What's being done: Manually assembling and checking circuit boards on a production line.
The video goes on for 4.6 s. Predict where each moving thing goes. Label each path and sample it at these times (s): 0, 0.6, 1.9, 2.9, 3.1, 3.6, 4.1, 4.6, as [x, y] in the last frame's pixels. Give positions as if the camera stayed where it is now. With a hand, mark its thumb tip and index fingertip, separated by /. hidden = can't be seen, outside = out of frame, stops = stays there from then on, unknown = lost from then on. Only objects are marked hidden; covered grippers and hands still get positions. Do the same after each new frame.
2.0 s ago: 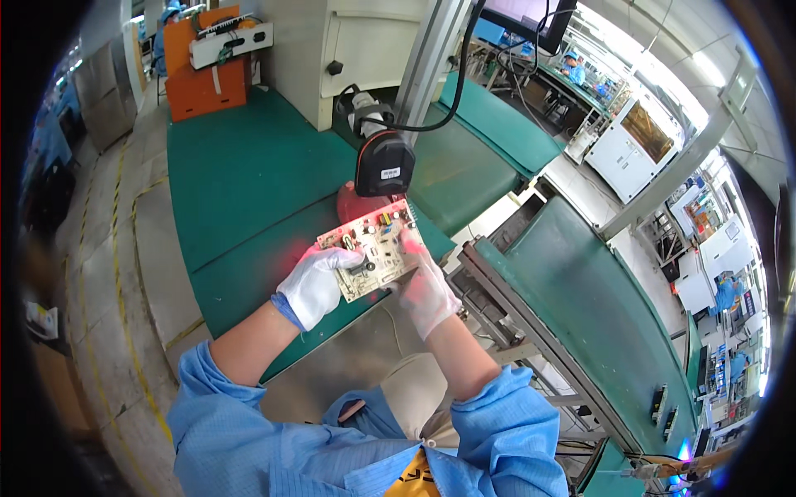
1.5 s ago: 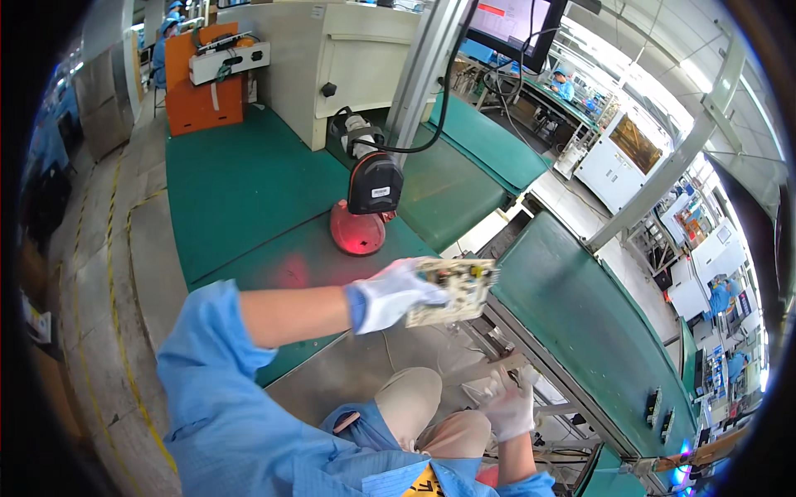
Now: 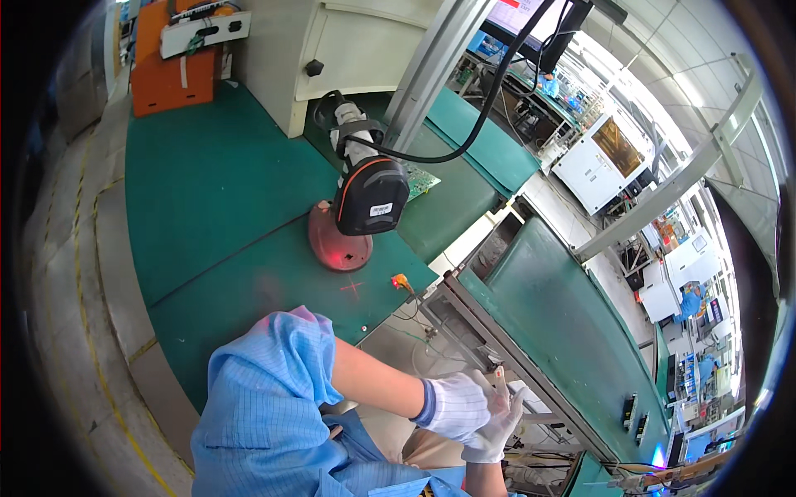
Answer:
left hand: [473, 435]/[468, 421] [414, 473]/[426, 465] [442, 465]/[449, 453] outside outside outside outside outside
right hand: [528, 391]/[493, 371] [422, 425]/[424, 401] outside outside outside outside outside outside

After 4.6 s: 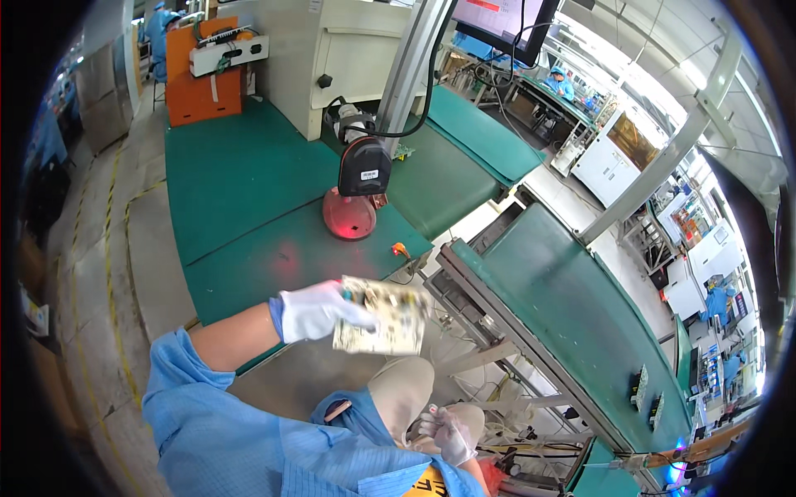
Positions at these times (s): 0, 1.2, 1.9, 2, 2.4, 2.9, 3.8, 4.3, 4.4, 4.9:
cream and green circuit board: [381, 317] [402, 168] stops
cream and green circuit board: [638, 388] [638, 388] [636, 386] [636, 386] [635, 384] [636, 391] [595, 343] [447, 308] [403, 289] [341, 260]
left hand: [375, 323]/[393, 302] [486, 199]/[490, 198] [627, 376]/[638, 366] [626, 364]/[647, 354] [629, 382]/[641, 371] [622, 396]/[645, 383] [592, 313]/[599, 322] [418, 280]/[434, 273] [373, 263]/[391, 257] [309, 232]/[331, 235]
right hand: [441, 413]/[433, 416] outside outside outside outside outside outside outside outside outside/[596, 496]

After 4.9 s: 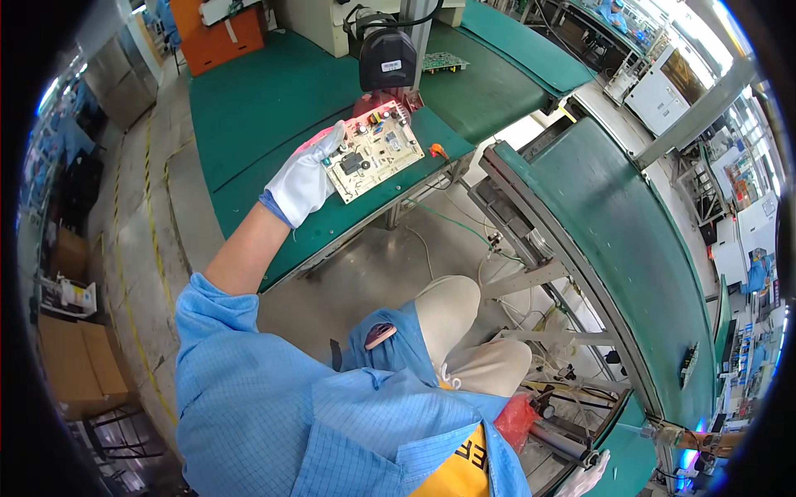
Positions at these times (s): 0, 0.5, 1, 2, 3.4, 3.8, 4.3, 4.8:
cream and green circuit board: [372, 152] [371, 149] [372, 126] [512, 85] hidden [427, 77] stops
cream and green circuit board: [688, 365] [688, 365] [688, 365] [688, 365] [688, 365] [688, 365] [688, 365] [680, 350]
left hand: [336, 126]/[362, 128] [336, 122]/[362, 126] [321, 98]/[359, 107] [523, 89]/[512, 80] [484, 251]/[506, 233] [590, 317]/[614, 304] [671, 333]/[688, 323] [689, 340]/[692, 332]
right hand: [594, 455]/[609, 449] [593, 461]/[609, 455] [592, 459]/[609, 454] [591, 453]/[608, 450] [597, 466]/[611, 458] [580, 465]/[598, 457] [572, 462]/[596, 459] [572, 463]/[598, 460]

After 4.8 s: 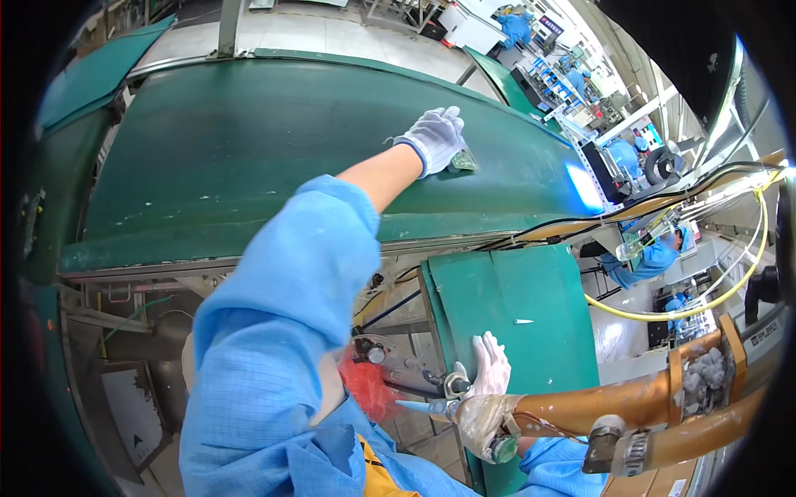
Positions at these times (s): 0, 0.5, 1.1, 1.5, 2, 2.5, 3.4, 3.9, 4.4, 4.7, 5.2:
cream and green circuit board: [458, 152] [369, 166] [339, 147] [188, 211] [56, 329] hidden hidden hidden [36, 217] hidden hidden
left hand: [452, 140]/[449, 128] [350, 204]/[376, 145] [323, 125]/[328, 112] [149, 164]/[194, 146] unknown
right hand: [454, 366]/[477, 340] [456, 362]/[478, 334] [456, 362]/[474, 340] [463, 355]/[481, 329] [474, 342]/[488, 318] [483, 333]/[494, 311] [469, 344]/[478, 336] [464, 338]/[477, 323] [471, 338]/[479, 323] [461, 369]/[465, 359] [462, 321]/[470, 301]

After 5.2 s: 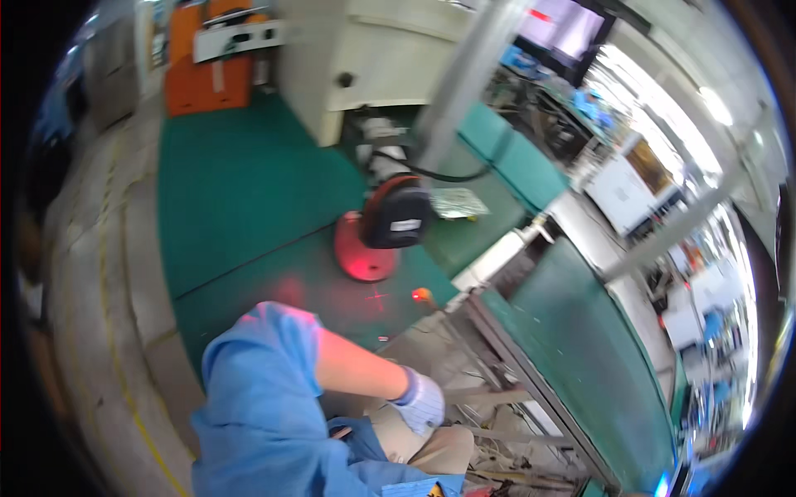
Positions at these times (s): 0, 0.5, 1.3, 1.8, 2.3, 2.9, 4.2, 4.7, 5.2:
left hand: [418, 435]/[426, 424] [423, 432]/[431, 423] [426, 369]/[439, 356] [440, 360]/[451, 352] [448, 392]/[451, 377] [437, 396]/[442, 383] [445, 374]/[449, 356] [441, 381]/[448, 367] [438, 390]/[441, 376]
right hand: outside [557, 465]/[565, 457] [610, 429]/[618, 418] [618, 446]/[626, 436] [581, 480]/[587, 475] [580, 470]/[584, 467] [629, 427]/[632, 426] [622, 434]/[623, 436] [599, 466]/[599, 470]

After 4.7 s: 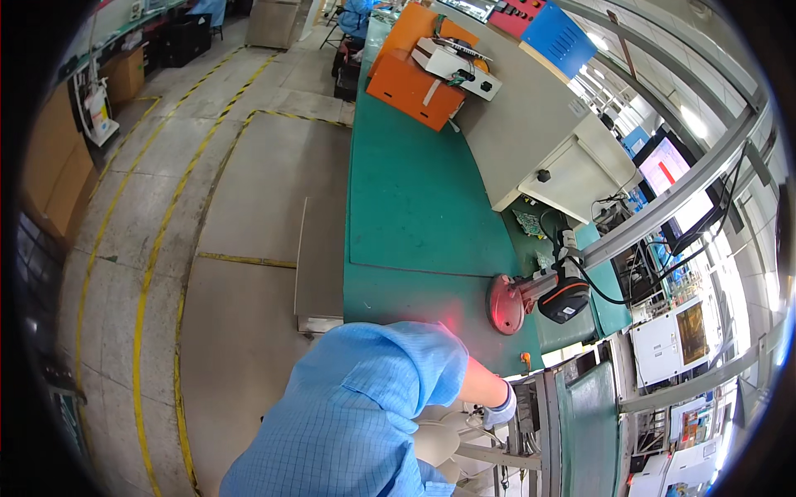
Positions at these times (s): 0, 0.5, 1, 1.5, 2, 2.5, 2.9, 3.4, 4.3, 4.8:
left hand: [480, 425]/[487, 417] [476, 430]/[480, 422] [476, 431]/[477, 425] [468, 429]/[474, 423] [464, 421]/[473, 420] [463, 417]/[472, 416] [465, 421]/[474, 420] [466, 419]/[477, 419] outside [476, 475]/[486, 465]
right hand: outside outside outside outside outside outside outside outside outside [489, 478]/[480, 470]

